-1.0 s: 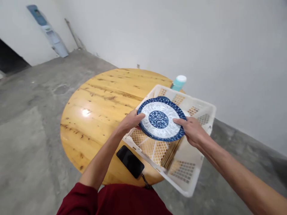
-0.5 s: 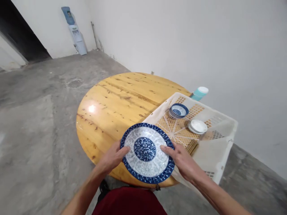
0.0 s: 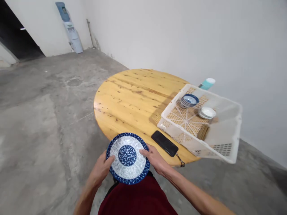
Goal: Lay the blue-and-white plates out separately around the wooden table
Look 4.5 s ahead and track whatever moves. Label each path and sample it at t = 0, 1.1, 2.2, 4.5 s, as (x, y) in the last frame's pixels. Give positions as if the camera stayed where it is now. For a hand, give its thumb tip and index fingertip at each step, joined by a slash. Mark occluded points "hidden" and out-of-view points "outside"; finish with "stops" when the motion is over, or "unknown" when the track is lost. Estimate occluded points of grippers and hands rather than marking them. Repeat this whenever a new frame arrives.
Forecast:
blue-and-white plate: (128, 157) (107, 132) (94, 111) (137, 90)
left hand: (115, 156)/(117, 154) (99, 129)/(100, 131) (90, 106)/(93, 108) (135, 83)/(136, 84)
right hand: (138, 151)/(138, 151) (116, 129)/(115, 129) (100, 112)/(101, 113) (139, 94)/(141, 97)

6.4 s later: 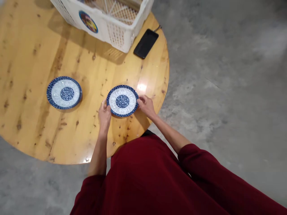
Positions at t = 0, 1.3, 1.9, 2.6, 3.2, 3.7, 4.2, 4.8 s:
blue-and-white plate: (122, 101) (123, 102) (121, 103) (121, 107) stops
blue-and-white plate: (65, 93) (65, 93) (65, 93) (65, 93) (68, 99) (60, 97) (87, 159) (97, 176)
left hand: (110, 104)/(108, 99) (112, 108)/(113, 108) (110, 110)/(112, 108) (61, 114)/(60, 114) (63, 108)/(60, 107) unknown
right hand: (138, 100)/(137, 99) (136, 104)/(137, 106) (134, 105)/(135, 106) (110, 98)/(110, 96) (84, 96)/(84, 96) (76, 97)/(80, 94) (103, 153)/(106, 151) (113, 167)/(115, 166)

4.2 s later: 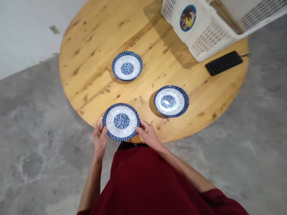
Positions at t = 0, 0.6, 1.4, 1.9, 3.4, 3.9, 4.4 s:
blue-and-white plate: (122, 122) (119, 141) (85, 134) (89, 112) (111, 98) (111, 98) (110, 100)
left hand: (108, 125)/(105, 117) (104, 145)/(102, 136) (74, 127)/(81, 121) (79, 106)/(86, 103) (108, 87)/(115, 88) (108, 86)/(114, 87) (116, 59)/(117, 60)
right hand: (135, 127)/(136, 128) (135, 144)/(137, 146) (95, 146)/(96, 145) (97, 125)/(97, 122) (107, 110)/(107, 111) (108, 110)/(108, 111) (125, 100)/(128, 99)

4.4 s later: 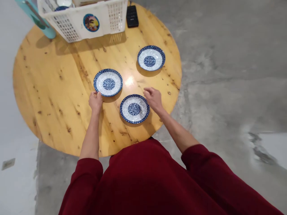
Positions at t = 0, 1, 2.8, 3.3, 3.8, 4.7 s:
blue-and-white plate: (108, 83) (99, 80) (79, 123) (77, 121) (74, 119) (74, 119)
left hand: (99, 93)/(98, 93) (89, 92)/(86, 86) (70, 128)/(69, 125) unknown
right hand: (144, 93)/(141, 92) (113, 82)/(114, 84) (94, 123)/(92, 123) unknown

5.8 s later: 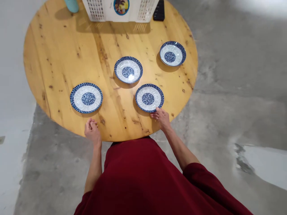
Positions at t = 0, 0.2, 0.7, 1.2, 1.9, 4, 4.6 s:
blue-and-white plate: (128, 70) (128, 70) (128, 70) (128, 70) (128, 70) hidden (50, 54)
left hand: (92, 123)/(92, 119) (88, 125)/(88, 121) (88, 142)/(88, 138) (98, 157)/(97, 152) (76, 167)/(78, 162) (47, 67)/(54, 71) (47, 57)/(44, 60)
right hand: (155, 107)/(156, 111) (156, 108)/(155, 112) (155, 110)/(154, 113) (147, 139)/(144, 138) (129, 148)/(129, 145) unknown

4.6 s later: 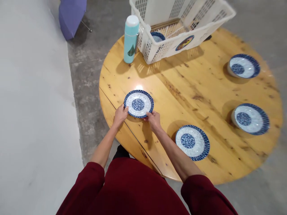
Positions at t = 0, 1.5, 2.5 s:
blue-and-white plate: (139, 104) (138, 95) (138, 98)
left hand: (128, 106)/(127, 110) (127, 95)/(126, 99) (126, 100)/(126, 103)
right hand: (146, 113)/(146, 113) (141, 122)/(140, 120) (141, 123)/(140, 121)

